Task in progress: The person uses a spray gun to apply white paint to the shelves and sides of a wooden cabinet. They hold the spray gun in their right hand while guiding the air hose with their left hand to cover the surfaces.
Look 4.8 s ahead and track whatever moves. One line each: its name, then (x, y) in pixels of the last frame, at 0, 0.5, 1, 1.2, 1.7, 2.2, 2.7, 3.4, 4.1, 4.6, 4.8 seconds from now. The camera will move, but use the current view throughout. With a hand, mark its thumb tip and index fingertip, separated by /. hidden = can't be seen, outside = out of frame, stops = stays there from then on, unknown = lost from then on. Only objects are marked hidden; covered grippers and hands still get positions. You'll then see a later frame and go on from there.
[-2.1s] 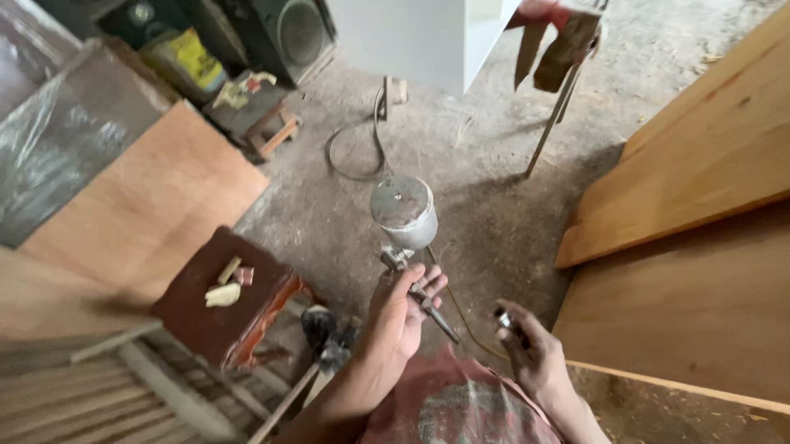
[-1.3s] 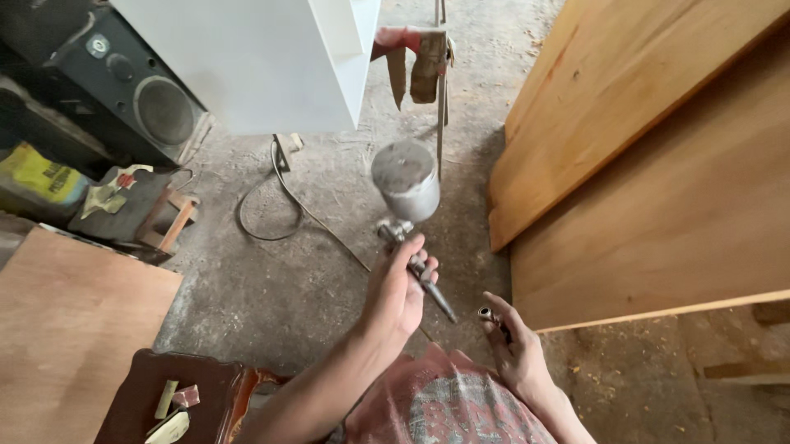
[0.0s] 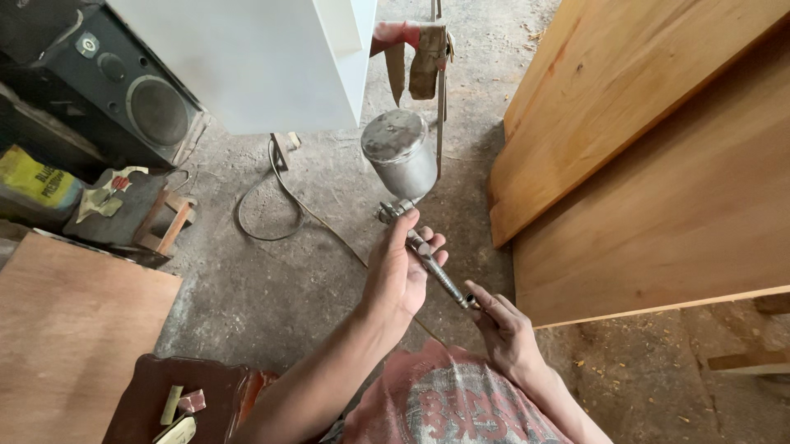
metal spray gun with paint cup: (401, 205) (405, 202) (402, 194) (402, 189) (398, 199) (398, 197) (395, 196) (392, 197) (376, 223) (395, 236) (414, 247)
yellow air hose: (344, 244) (343, 246) (345, 243) (342, 243) (346, 251) (346, 247) (346, 246) (346, 250) (345, 245) (337, 259) (339, 273)
left hand: (413, 212)/(413, 222) (416, 210)/(413, 222) (414, 202)/(413, 220) (413, 198)/(411, 215) (408, 203)/(409, 219) (410, 203)/(409, 220) (410, 201)/(409, 215) (401, 205)/(405, 216) (386, 232)/(397, 234) (411, 256)/(413, 250) (430, 270)/(437, 269)
right hand: (476, 316)/(471, 284) (477, 305)/(475, 275) (474, 300)/(478, 269) (470, 298)/(477, 265) (458, 297)/(468, 268) (461, 296)/(468, 267) (465, 293)/(471, 264) (467, 294)/(476, 275) (455, 304)/(458, 286) (418, 307)/(424, 254) (423, 307)/(419, 257)

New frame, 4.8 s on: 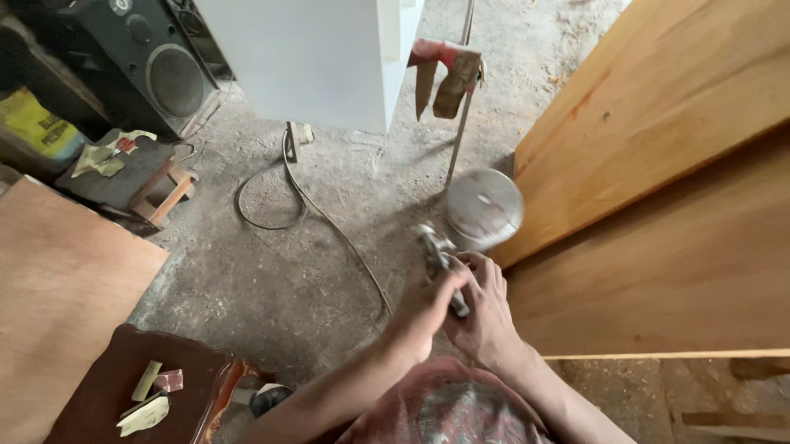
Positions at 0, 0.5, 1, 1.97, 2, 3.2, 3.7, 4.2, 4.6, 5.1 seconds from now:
metal spray gun with paint cup: (444, 247) (532, 195) (672, 136) (687, 218) (687, 218) outside outside outside outside (365, 6)
yellow air hose: (363, 263) (379, 299) (416, 344) (405, 266) (408, 267) (416, 101) (488, 52) (468, 53) (444, 117) (428, 121)
left hand: (461, 272)/(465, 272) (515, 376)/(507, 329) (385, 338)/(382, 336) (366, 264)/(357, 262) (366, 262)/(358, 260) (516, 60)/(518, 54) (462, 26)/(463, 21) (440, 34)/(446, 37) (438, 145)/(438, 151) (436, 128)/(428, 136)
right hand: (444, 309)/(448, 258) (514, 244)/(516, 208) (561, 237)/(557, 206) (654, 274)/(643, 271) (656, 274)/(644, 271) outside/(509, 17) outside outside outside (379, 13)/(378, 34)

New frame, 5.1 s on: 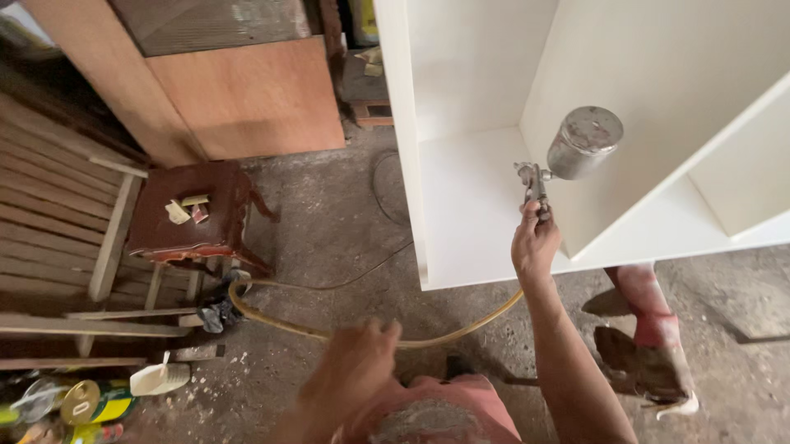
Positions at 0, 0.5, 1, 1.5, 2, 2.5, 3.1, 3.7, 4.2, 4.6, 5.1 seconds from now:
metal spray gun with paint cup: (538, 176) (481, 176) (505, 176) (496, 173) (525, 164) (481, 174) (512, 250) (539, 147) (493, 140) (476, 138) (521, 120)
yellow air hose: (407, 344) (440, 335) (457, 324) (458, 315) (463, 312) (489, 332) (446, 288) (490, 321) (483, 306) (482, 306) (491, 301)
left hand: (398, 361)/(383, 355) (426, 353)/(409, 346) (440, 337)/(434, 332) (442, 323)/(439, 317) (444, 322)/(440, 313) (487, 305)/(478, 290) (552, 309)/(561, 284) (484, 329)/(471, 301) (469, 318)/(467, 303) (469, 316)/(468, 301) (474, 311)/(474, 300)
right hand: (536, 200)/(524, 211) (481, 199)/(478, 214) (497, 193)/(504, 203) (493, 193)/(498, 201) (516, 184)/(524, 194) (485, 202)/(481, 208) (537, 310)/(532, 308) (528, 170)/(539, 168) (488, 162)/(495, 168) (470, 162)/(479, 166) (510, 143)/(519, 151)

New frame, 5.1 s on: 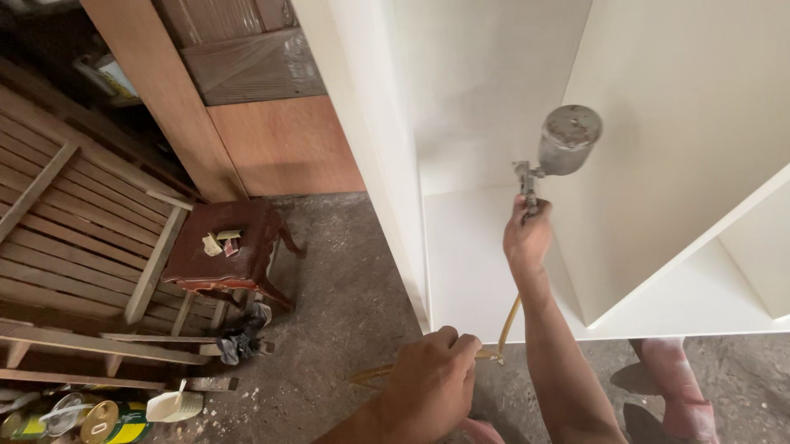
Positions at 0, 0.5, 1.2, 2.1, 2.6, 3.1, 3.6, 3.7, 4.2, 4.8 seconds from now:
metal spray gun with paint cup: (531, 175) (506, 166) (488, 157) (499, 122) (570, 95) (529, 82) (558, 64) (525, 60) (593, 16) outside
yellow air hose: (486, 355) (493, 352) (497, 350) (504, 340) (507, 337) (509, 332) (511, 327) (511, 326) (514, 318) (513, 301)
left hand: (469, 365)/(469, 353) (474, 366)/(473, 355) (483, 360)/(483, 344) (485, 353)/(485, 336) (485, 353)/(487, 334) (488, 346)/(489, 331) (485, 347)/(488, 325) (487, 345)/(490, 322) (485, 345)/(486, 315) (484, 333)/(486, 304)
right hand: (520, 196)/(529, 204) (501, 190)/(510, 194) (487, 185)/(494, 189) (499, 156)/(504, 163) (552, 124)/(564, 136) (521, 117)/(529, 126) (545, 97)/(551, 109) (515, 99)/(521, 109) (573, 56)/(585, 69) (509, 23)/(508, 38)

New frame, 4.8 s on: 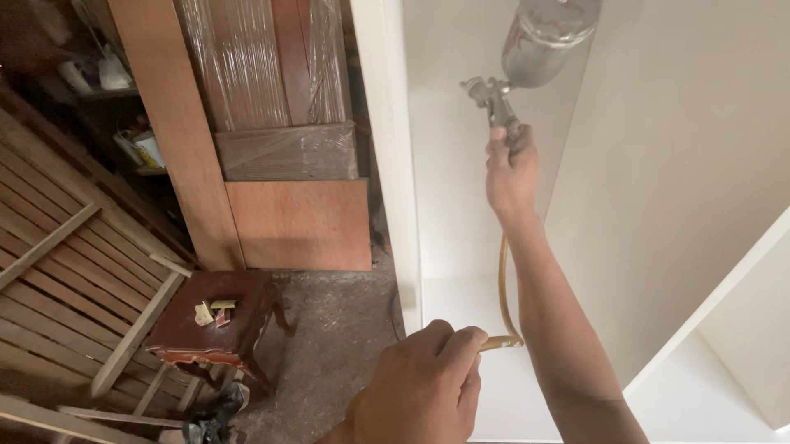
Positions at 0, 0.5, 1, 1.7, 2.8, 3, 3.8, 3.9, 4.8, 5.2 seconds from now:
metal spray gun with paint cup: (500, 95) (575, 81) (535, 40) (550, 30) (679, 316) (650, 304) (665, 286) (670, 284) (636, 288) (647, 279)
yellow air hose: (500, 342) (493, 328) (500, 315) (502, 325) outside outside (704, 409) (700, 410) (676, 399) (685, 387)
left hand: (475, 371)/(477, 343) (468, 352)/(471, 324) (473, 344)/(475, 313) (480, 354)/(477, 326) outside/(559, 442) outside/(620, 442) (685, 417)/(669, 414) (684, 419)/(668, 415) (659, 407)/(647, 397) (670, 399)/(658, 385)
right hand: (498, 130)/(498, 140) (558, 104)/(558, 120) (529, 74)/(522, 89) (551, 62)/(522, 93) (668, 332)/(663, 348) (649, 317)/(645, 335) (657, 301)/(666, 313) (661, 299)/(671, 312) (632, 303)/(638, 312) (642, 293)/(646, 306)

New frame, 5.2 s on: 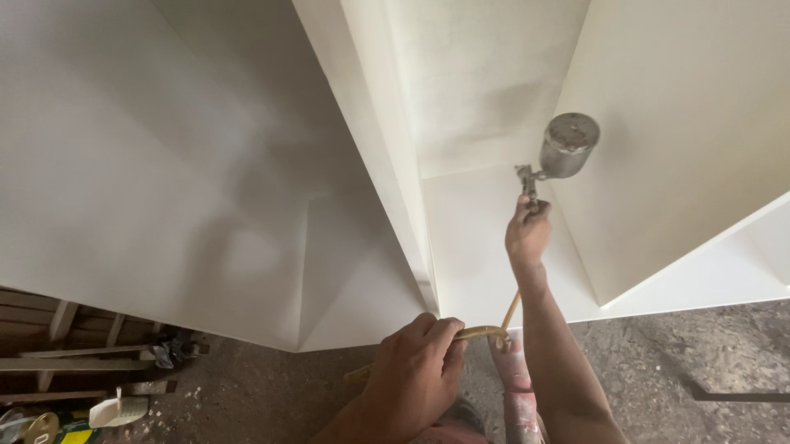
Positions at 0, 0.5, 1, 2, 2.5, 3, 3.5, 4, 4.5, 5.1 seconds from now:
metal spray gun with paint cup: (532, 179) (467, 188) (547, 171) (552, 154) (461, 165) (558, 145) (479, 160) (537, 143) (475, 152) (533, 133)
yellow air hose: (481, 331) (479, 332) (488, 331) (509, 322) (508, 318) (519, 321) (519, 315) (520, 314) (507, 313) (490, 309)
left hand: (462, 345)/(458, 329) (461, 344)/(457, 329) (468, 346)/(463, 331) (492, 336)/(488, 324) (487, 335)/(485, 316) (492, 331)/(488, 323) (496, 330)/(490, 318) (496, 329)/(491, 320) (486, 330)/(480, 318) (470, 326)/(463, 314)
right hand: (523, 196)/(531, 207) (466, 208)/(471, 212) (530, 189)/(545, 200) (534, 177)/(549, 187) (462, 192)/(470, 192) (539, 172)/(556, 179) (477, 187)/(484, 190) (527, 168)/(538, 172) (474, 178)/(479, 183) (518, 156)/(525, 166)

